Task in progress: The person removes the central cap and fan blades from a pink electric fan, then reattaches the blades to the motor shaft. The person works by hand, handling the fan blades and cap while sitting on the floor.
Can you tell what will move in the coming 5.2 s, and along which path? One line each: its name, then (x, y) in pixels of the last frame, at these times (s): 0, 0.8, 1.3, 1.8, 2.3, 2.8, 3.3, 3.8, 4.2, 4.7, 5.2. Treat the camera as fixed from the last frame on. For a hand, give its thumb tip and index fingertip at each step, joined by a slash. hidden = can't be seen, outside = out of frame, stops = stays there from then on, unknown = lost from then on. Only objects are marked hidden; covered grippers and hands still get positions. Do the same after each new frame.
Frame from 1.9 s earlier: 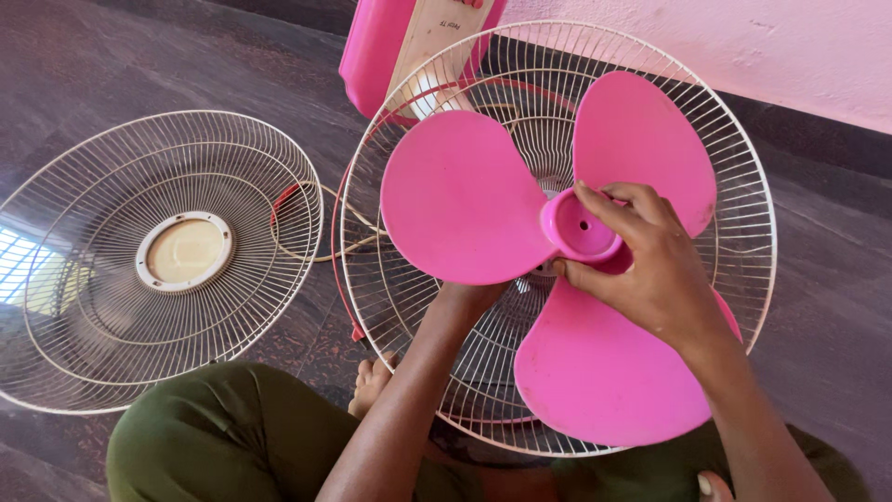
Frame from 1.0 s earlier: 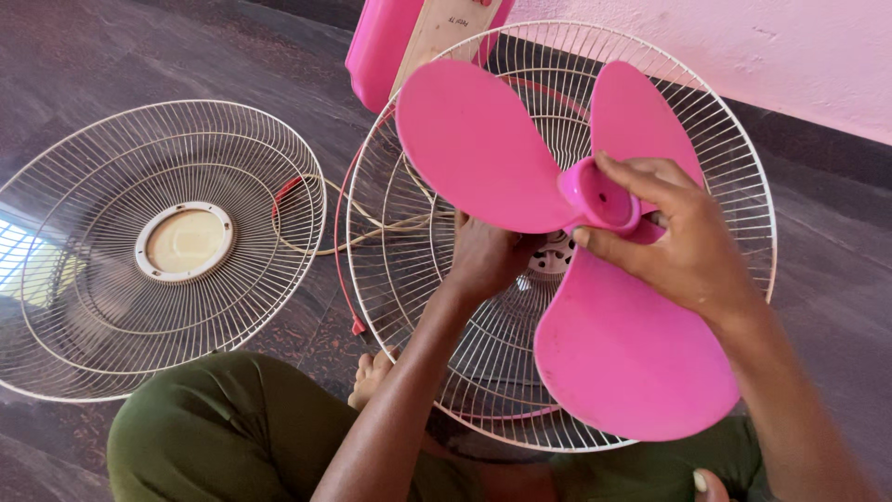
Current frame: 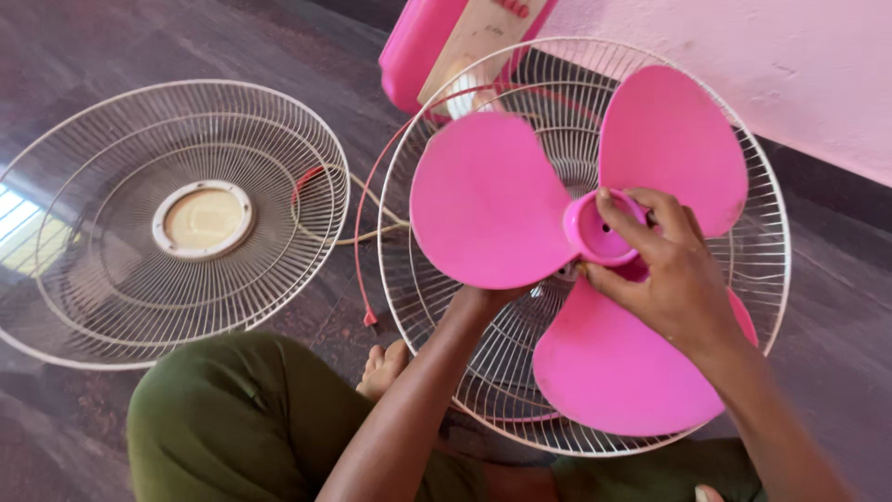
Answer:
left hand: (558, 249)/(562, 236) (554, 242)/(558, 235) (562, 249)/(561, 240) (521, 275)/(519, 248) (384, 196)/(352, 169) (391, 207)/(396, 181) (399, 213)/(389, 168) (396, 200)/(388, 171) (391, 196)/(389, 171) (395, 194)/(398, 170) (388, 195)/(392, 171)
right hand: (580, 274)/(599, 196) (580, 274)/(613, 197) (571, 271)/(609, 197) (577, 270)/(615, 198) (575, 273)/(610, 199) (578, 279)/(606, 203) (584, 279)/(606, 203) (646, 269)/(684, 199) (656, 369)/(658, 341) (715, 357)/(714, 327) (681, 334)/(733, 284)

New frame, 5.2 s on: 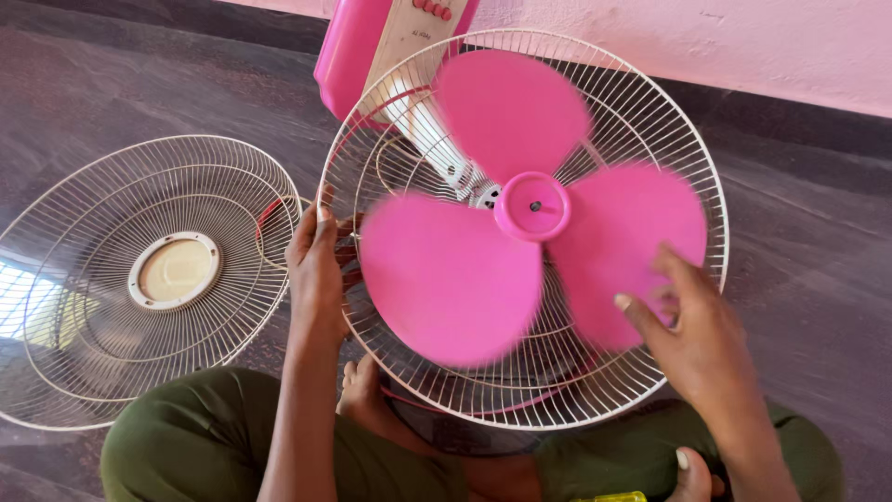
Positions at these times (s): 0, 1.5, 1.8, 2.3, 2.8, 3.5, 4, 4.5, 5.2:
left hand: (325, 210)/(329, 186) (327, 215)/(331, 192) (330, 216)/(335, 196) (324, 201)/(331, 181) (309, 201)/(316, 176) (320, 210)/(336, 188) (320, 209)/(345, 202) (318, 211)/(335, 195) (318, 214)/(334, 197)
right hand: (618, 296)/(663, 240) (650, 306)/(657, 279) (649, 280)/(674, 246) (651, 259)/(684, 224) (644, 266)/(663, 234) (594, 413)/(587, 404) (692, 304)/(687, 289) (631, 282)/(672, 242) (648, 271)/(670, 235)

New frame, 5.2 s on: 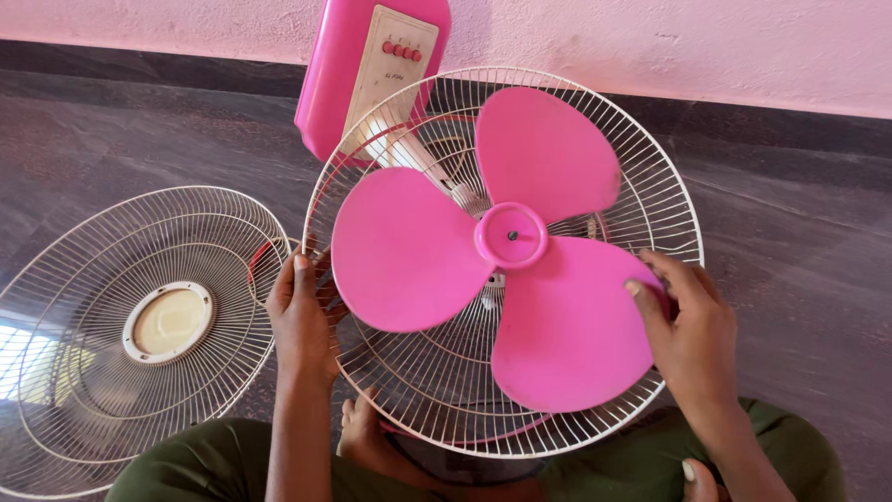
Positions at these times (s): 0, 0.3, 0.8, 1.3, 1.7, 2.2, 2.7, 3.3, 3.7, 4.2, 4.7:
left hand: (300, 257)/(316, 238) (304, 256)/(326, 242) (300, 254)/(318, 238) (296, 259)/(314, 243) (327, 250)/(305, 227) (282, 257)/(305, 236) (270, 249)/(302, 230) (295, 251)/(307, 235) (310, 251)/(311, 238) (319, 252)/(306, 234) (329, 251)/(311, 233)
right hand: (629, 290)/(647, 253) (593, 363)/(598, 328) (602, 344)/(599, 329) (596, 318)/(648, 259) (611, 310)/(660, 257) (630, 283)/(662, 232) (569, 412)/(558, 388) (621, 297)/(644, 263) (609, 297)/(642, 258) (610, 295)/(647, 257) (606, 304)/(629, 266)

